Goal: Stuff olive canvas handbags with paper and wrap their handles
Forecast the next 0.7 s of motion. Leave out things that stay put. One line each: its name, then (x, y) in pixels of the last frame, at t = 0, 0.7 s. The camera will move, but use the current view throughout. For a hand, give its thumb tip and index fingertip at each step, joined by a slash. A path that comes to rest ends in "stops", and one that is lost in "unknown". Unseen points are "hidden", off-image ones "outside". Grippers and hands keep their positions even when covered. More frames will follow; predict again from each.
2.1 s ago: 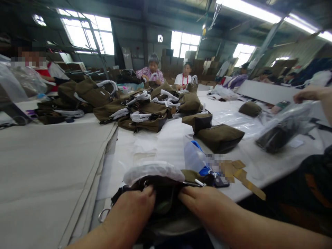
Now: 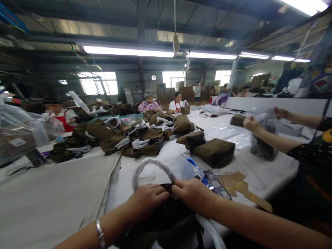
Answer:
left hand: (164, 199)/(167, 198) (152, 218)/(148, 221)
right hand: (176, 194)/(176, 192) (181, 185)/(180, 189)

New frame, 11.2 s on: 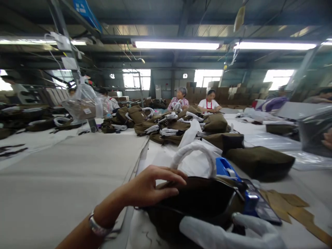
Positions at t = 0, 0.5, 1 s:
left hand: (179, 194)/(189, 189) (108, 208)/(104, 192) (101, 211)/(99, 199)

